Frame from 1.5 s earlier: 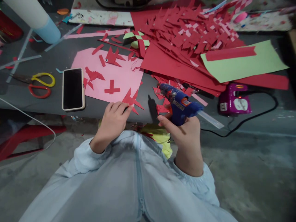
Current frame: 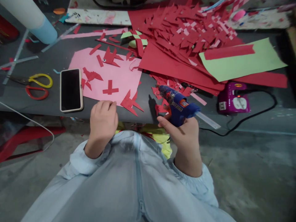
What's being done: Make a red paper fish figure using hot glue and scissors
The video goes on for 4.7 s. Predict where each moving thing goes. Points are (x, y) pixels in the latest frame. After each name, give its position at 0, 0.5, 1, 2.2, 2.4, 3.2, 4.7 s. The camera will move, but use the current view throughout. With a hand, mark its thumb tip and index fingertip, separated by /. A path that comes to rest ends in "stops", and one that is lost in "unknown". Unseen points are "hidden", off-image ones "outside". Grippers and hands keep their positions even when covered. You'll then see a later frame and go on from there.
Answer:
blue hot glue gun: (178, 105) (180, 104) (195, 106) (194, 106) (204, 105) (181, 103) (272, 133)
left hand: (114, 112)/(118, 103) (121, 110)/(126, 105) (145, 115)/(150, 111) (183, 122)/(174, 126) (167, 108)/(163, 113) (235, 146)/(206, 143) (146, 127)/(143, 125)
right hand: (157, 117)/(166, 116) (160, 115)/(165, 116) (169, 116)/(173, 114) (173, 115)/(176, 113) (178, 113)/(181, 110) (168, 116)/(169, 107) (251, 144)/(270, 135)

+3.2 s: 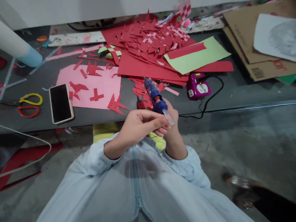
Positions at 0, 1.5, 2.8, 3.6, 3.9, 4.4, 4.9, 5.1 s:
blue hot glue gun: (156, 99) (231, 109) (221, 92) stops
red paper fish: (115, 105) (115, 105) (115, 105) (115, 105) (115, 105) (115, 105) (115, 102) (114, 98)
left hand: (177, 119)/(170, 124) (136, 126)/(135, 125) (149, 127)/(145, 128) (110, 111)/(111, 110) (112, 111)/(112, 107) (115, 114)/(116, 106) (119, 109)/(120, 103) (121, 108)/(124, 103)
right hand: (147, 111)/(148, 103) (219, 121)/(230, 111) (192, 96)/(189, 98) (125, 111)/(124, 111) (128, 111)/(128, 112) (125, 109)/(126, 110) (134, 105)/(134, 106) (146, 100)/(147, 103)

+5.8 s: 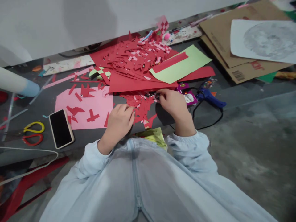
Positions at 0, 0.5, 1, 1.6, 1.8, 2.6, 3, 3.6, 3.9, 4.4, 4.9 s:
large red paper sheet: (136, 83) (134, 76) (136, 81) (135, 79) (135, 78) (133, 81) (133, 81) (137, 78) (139, 76) (142, 75) (142, 74)
left hand: (133, 112)/(133, 110) (131, 114)/(131, 111) (142, 131)/(142, 131) (143, 135)/(143, 135) (138, 132)/(139, 134) (139, 143)/(139, 145) (140, 144)/(138, 145) stops
right hand: (162, 96)/(156, 93) (164, 84)/(158, 83) (162, 89)/(158, 89) (163, 90)/(158, 89) (162, 89)/(158, 88) (158, 94)/(156, 94) (160, 92)/(156, 92) (162, 87)/(154, 85) (162, 83)/(156, 79) (157, 85)/(153, 87) (152, 86)/(152, 88)

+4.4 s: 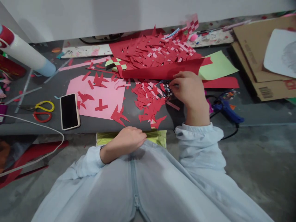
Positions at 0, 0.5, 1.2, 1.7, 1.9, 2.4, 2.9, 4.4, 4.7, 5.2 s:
large red paper sheet: (160, 72) (159, 71) (160, 71) (152, 82) stops
small googly eye: hidden hidden hidden (167, 106) (155, 116) (130, 133) (124, 131) (120, 131) (119, 129) (120, 128)
left hand: (145, 140)/(141, 141) (144, 141)/(140, 142) (143, 141)/(140, 141) (142, 141)/(140, 142) (139, 139)/(139, 139) (129, 135)/(130, 133) (124, 132)/(124, 131) (119, 131)/(121, 134) (118, 129)/(120, 130) (119, 129)/(121, 129)
right hand: (173, 85)/(168, 87) (166, 85)/(166, 88) (168, 87)/(167, 88) (171, 106)/(168, 108) (155, 116)/(155, 118) (128, 136)/(130, 133) (121, 134)/(124, 132) (116, 134)/(121, 132) stops

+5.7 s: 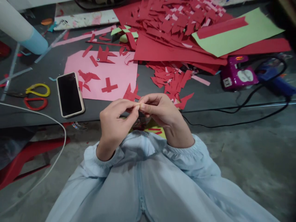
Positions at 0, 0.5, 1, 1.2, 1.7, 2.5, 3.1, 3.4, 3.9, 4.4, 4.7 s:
small googly eye: (139, 104) (138, 105) (135, 100) (133, 100) hidden hidden hidden hidden hidden (125, 100) (125, 99)
left hand: (136, 107)/(141, 108) (135, 105)/(138, 106) (116, 103)/(121, 99) (111, 101)/(115, 101) (112, 103)/(116, 100) (114, 102)/(116, 100) (118, 107)/(124, 103) (119, 107)/(124, 103) (118, 107)/(125, 103) (116, 107)/(123, 102) (113, 106)/(126, 100)
right hand: (138, 107)/(140, 108) (138, 107)/(138, 108) (135, 101)/(139, 103) (134, 100)/(134, 103) (128, 99)/(128, 102) (130, 99)/(130, 102) (132, 98)/(130, 101) (130, 98)/(129, 101) (130, 98)/(128, 102) (140, 97)/(139, 99) (145, 99)/(144, 101)

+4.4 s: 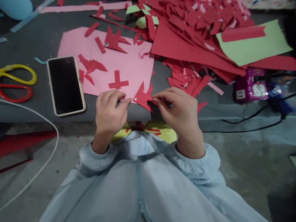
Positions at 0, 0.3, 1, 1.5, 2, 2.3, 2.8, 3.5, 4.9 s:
red paper fish: (143, 98) (144, 98) (140, 94) (139, 92) (139, 92) (139, 97) (141, 96) (145, 98) (171, 106)
small googly eye: (136, 99) (136, 99) (134, 101) hidden hidden hidden hidden (135, 100) (155, 108)
left hand: (123, 106)/(132, 101) (120, 105)/(135, 99) (122, 106)/(131, 102) (121, 105)/(132, 102) (121, 105)/(132, 103) (124, 106)/(132, 103) (121, 108)/(135, 101) (138, 103)/(133, 94) (167, 113)/(160, 103)
right hand: (156, 98)/(152, 100) (160, 102)/(157, 103) (141, 97)/(136, 99) (141, 97)/(135, 101) (142, 98)/(136, 102) (146, 101)/(140, 100) (148, 100)/(142, 100) (166, 114)/(156, 114) (168, 106)/(167, 112)

